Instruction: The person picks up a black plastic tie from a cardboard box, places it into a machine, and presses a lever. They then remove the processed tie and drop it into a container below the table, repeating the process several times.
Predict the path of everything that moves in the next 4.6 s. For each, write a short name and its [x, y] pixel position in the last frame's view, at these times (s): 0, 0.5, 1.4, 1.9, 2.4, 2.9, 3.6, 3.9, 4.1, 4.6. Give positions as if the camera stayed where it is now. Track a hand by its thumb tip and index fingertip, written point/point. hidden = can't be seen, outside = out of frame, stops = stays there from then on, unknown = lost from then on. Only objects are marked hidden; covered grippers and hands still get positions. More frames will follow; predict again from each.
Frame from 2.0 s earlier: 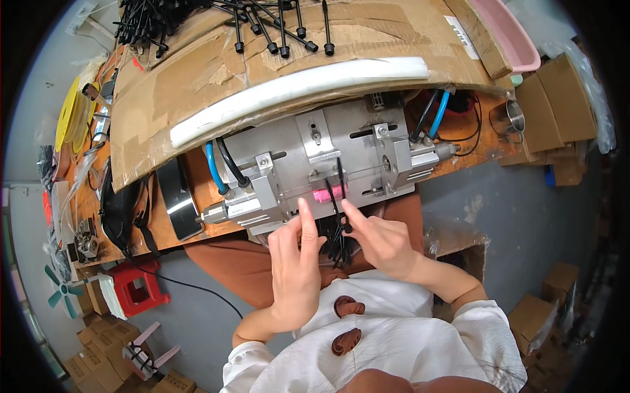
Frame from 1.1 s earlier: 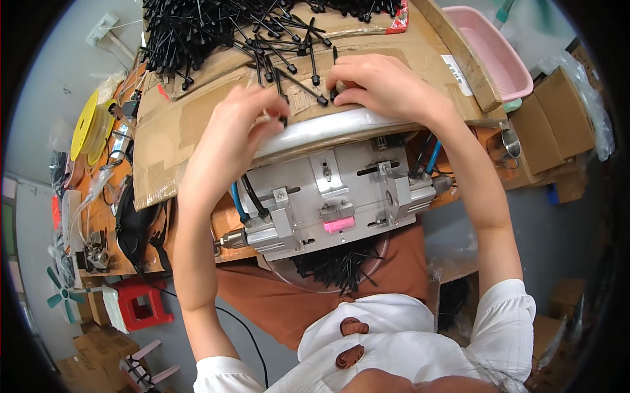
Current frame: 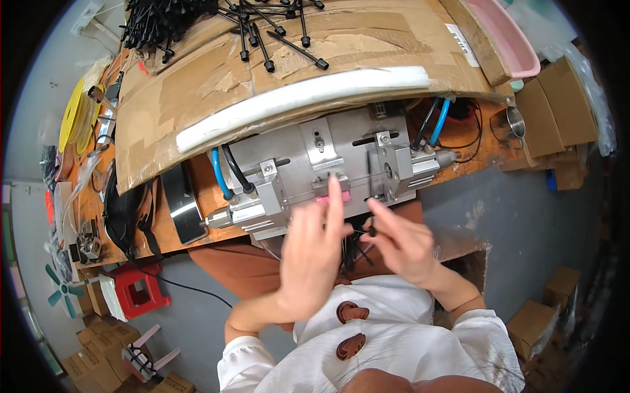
black plastic tie: [371, 192] [335, 198] hidden hidden hidden hidden hidden hidden hidden hidden
black plastic tie: [262, 45] [267, 71] [329, 174] hidden hidden hidden hidden hidden hidden hidden
black plastic tie: [298, 49] [298, 49] [377, 178] [336, 188] hidden hidden hidden hidden hidden hidden
black plastic tie: hidden hidden [166, 121] [166, 121] [166, 121] [170, 120] [263, 180] [333, 191] [332, 189] hidden
black plastic tie: [242, 37] [242, 37] [242, 37] [246, 70] [335, 186] hidden hidden hidden hidden hidden
black plastic tie: [303, 22] [303, 22] [303, 22] [303, 22] [321, 119] [333, 196] hidden hidden hidden hidden
black plastic tie: hidden hidden hidden hidden hidden hidden hidden hidden [444, 44] [332, 192]
left hand: [334, 221]/[331, 173] [273, 111]/[272, 92] [326, 223]/[336, 177] [244, 108]/[243, 90] [333, 242]/[339, 198] [171, 120]/[159, 108] [292, 221]/[269, 177] [338, 241]/[338, 203] [341, 236]/[340, 195] [330, 249]/[324, 208]
right hand: [368, 233]/[373, 200] [344, 217]/[341, 181] [372, 220]/[374, 187] [344, 230]/[335, 192] [357, 27]/[346, 30] [346, 239]/[338, 210] outside outside [453, 82]/[450, 39] [345, 237]/[336, 202]

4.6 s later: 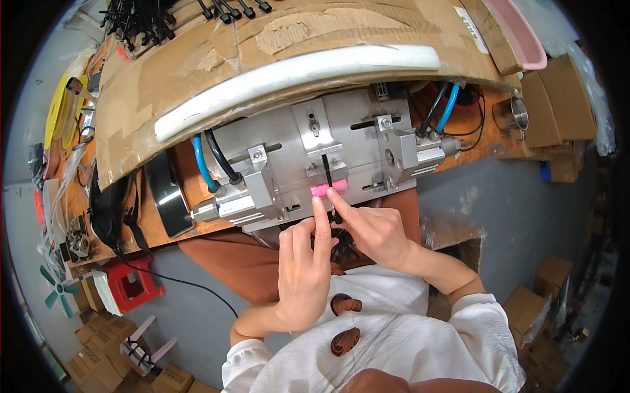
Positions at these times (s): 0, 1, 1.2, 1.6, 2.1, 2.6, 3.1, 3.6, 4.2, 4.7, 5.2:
black plastic tie: hidden [223, 55] [183, 45] [213, 110] [328, 172] hidden hidden hidden hidden hidden hidden
black plastic tie: hidden [325, 7] outside outside [503, 10] [335, 182] [327, 186] [327, 186] hidden hidden hidden
black plastic tie: hidden hidden [223, 49] [223, 49] [223, 49] [223, 49] [216, 68] [275, 169] [325, 170] hidden hidden
black plastic tie: hidden hidden hidden hidden hidden hidden outside outside [392, 179] [329, 176] hidden
black plastic tie: hidden [202, 27] [202, 27] [202, 27] [202, 27] [202, 27] [202, 27] [202, 27] [202, 27] [201, 31] [249, 147]
black plastic tie: hidden hidden [327, 13] [327, 13] [327, 13] [327, 13] [327, 13] [327, 13] [327, 13] [327, 13] [306, 26]
left hand: [326, 241]/[319, 198] [221, 68]/[228, 56] [181, 55]/[196, 44] [236, 187]/[229, 145] [327, 227]/[332, 184] [252, 94]/[236, 57] [224, 90]/[228, 79] [290, 227]/[290, 184] [316, 221]/[322, 174] [201, 69]/[203, 56] [271, 200]/[248, 141]
right hand: [341, 226]/[332, 190] [352, 13]/[349, 4] [347, 6]/outside outside [518, 16]/outside [344, 229]/[342, 192] [354, 159]/[336, 127] outside [388, 202]/[399, 168] [339, 228]/[331, 191] [320, 15]/[317, 6]

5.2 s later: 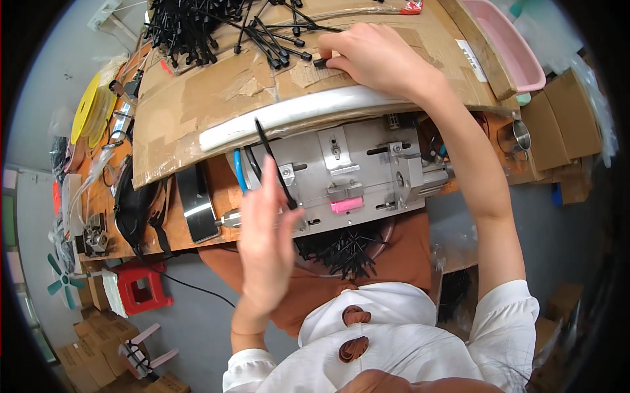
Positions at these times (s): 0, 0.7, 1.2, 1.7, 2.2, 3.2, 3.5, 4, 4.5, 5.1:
black plastic tie: [276, 165] [341, 191] hidden hidden hidden hidden hidden hidden hidden hidden
black plastic tie: [325, 63] [417, 188] [343, 196] hidden hidden hidden hidden hidden hidden hidden
black plastic tie: [320, 28] [320, 28] [320, 28] [329, 33] [437, 52] [342, 193] [341, 206] hidden hidden hidden
black plastic tie: hidden [279, 49] [279, 49] [289, 104] [300, 166] hidden hidden hidden hidden hidden
black plastic tie: hidden hidden hidden hidden hidden hidden hidden [334, 14] [417, 72] [397, 201]
black plastic tie: hidden hidden hidden hidden hidden hidden hidden [267, 63] [330, 195] [340, 189]
left hand: [291, 214]/[276, 159] [347, 244]/[344, 204] [330, 255]/[317, 214] [300, 60]/[300, 47] [309, 219]/[304, 179] [266, 67]/[255, 47] [296, 53]/[286, 35] [261, 55]/[270, 51] [336, 244]/[335, 203] [334, 238]/[338, 193]
right hand: [336, 52]/[333, 44] [407, 204]/[415, 176] [350, 245]/[345, 206] [363, 38]/[361, 27] [445, 84]/[431, 73] [351, 241]/[345, 207] [361, 141]/[342, 109] [351, 33]/[345, 30] [444, 96]/[428, 80] [395, 226]/[401, 188]

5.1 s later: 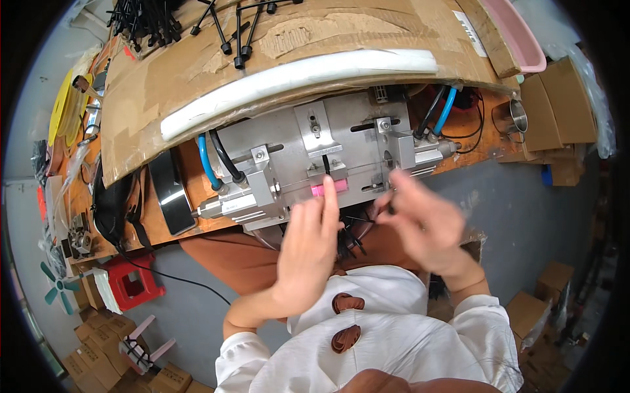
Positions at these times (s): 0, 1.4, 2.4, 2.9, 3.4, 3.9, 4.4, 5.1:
black plastic tie: [238, 37] [324, 173] hidden hidden hidden hidden hidden hidden
black plastic tie: [205, 17] [205, 17] [205, 17] [223, 8] [322, 175] [330, 163] hidden hidden
black plastic tie: [219, 29] [219, 29] [219, 29] [219, 29] [219, 29] [219, 29] [227, 39] [325, 171]
black plastic tie: hidden hidden hidden hidden hidden [389, 183] [332, 172] hidden
black plastic tie: hidden hidden hidden [313, 5] [313, 5] [313, 5] [313, 5] [382, 71]
left hand: [321, 221]/[324, 172] [324, 233]/[328, 191] [235, 161]/[236, 123] [218, 45]/[231, 12] [323, 236]/[326, 194] [313, 216]/[322, 166] [234, 90]/[238, 67] [320, 220]/[327, 171]
right hand: [387, 209]/[396, 169] outside [297, 4]/outside outside outside [380, 201]/[388, 169] [343, 221]/[334, 185] [382, 148]/[378, 111]

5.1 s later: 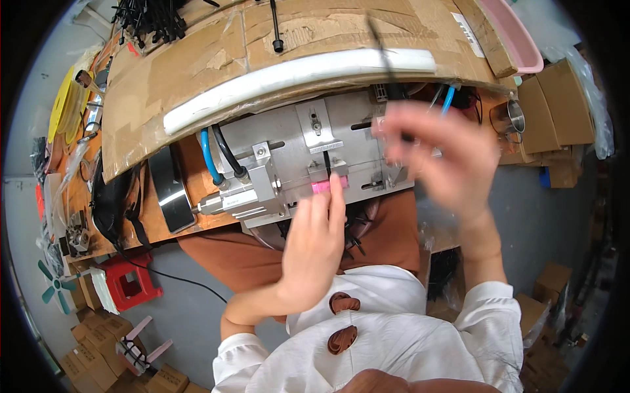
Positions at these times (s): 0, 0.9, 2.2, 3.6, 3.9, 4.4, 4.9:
black plastic tie: [275, 26] [332, 170] hidden hidden hidden hidden hidden
clear bowl of black ties: [349, 231] [349, 231] [322, 229] stops
bunch of black plastic ties: hidden hidden hidden [170, 18] [170, 18] [190, 24] [279, 13]
left hand: [321, 218]/[329, 168] [332, 233]/[336, 187] [273, 235]/[268, 224] [270, 228]/[268, 231] [135, 68]/[140, 65] [168, 13]/[163, 30] [260, 19]/[253, 31]
right hand: [385, 145]/[382, 107] outside [371, 233]/[383, 203] [366, 233]/[365, 215] [227, 21]/[244, 7] [162, 12]/[192, 19] [267, 7]/[306, 23]

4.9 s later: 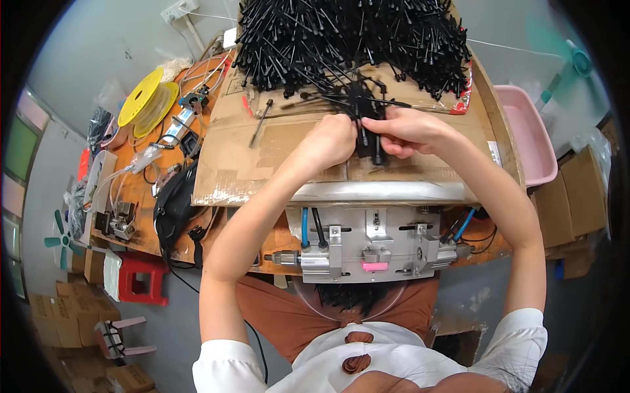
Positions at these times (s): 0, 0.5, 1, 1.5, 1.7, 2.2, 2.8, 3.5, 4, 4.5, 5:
black plastic tie: [261, 123] [284, 131] [308, 162] [301, 148] [346, 245] [375, 251] hidden hidden hidden hidden hidden
black plastic tie: hidden hidden hidden hidden [454, 140] [479, 191] [374, 254] hidden hidden hidden hidden
black plastic tie: hidden hidden hidden [351, 155] [351, 155] [351, 155] [349, 150] [307, 206] [378, 250] hidden hidden
black plastic tie: hidden hidden hidden hidden hidden hidden hidden hidden [510, 155] [379, 261] [382, 274]
left hand: [352, 126]/[343, 131] [280, 145]/[274, 136] [320, 176]/[318, 166] [301, 189]/[300, 175] [346, 280]/[349, 246] [366, 292]/[376, 260] [335, 163]/[338, 155] [315, 242]/[312, 200] [368, 291]/[378, 262] [349, 294]/[347, 262] [360, 172]/[372, 146]
right hand: [361, 121]/[386, 144] [418, 127]/[418, 119] [369, 158]/[363, 151] [450, 79]/[420, 78] [488, 155]/[462, 138] [478, 227]/[475, 209] [370, 291]/[376, 262] [419, 123]/[408, 114] [542, 182]/[527, 153] [379, 295]/[383, 270] [405, 251]/[402, 229]

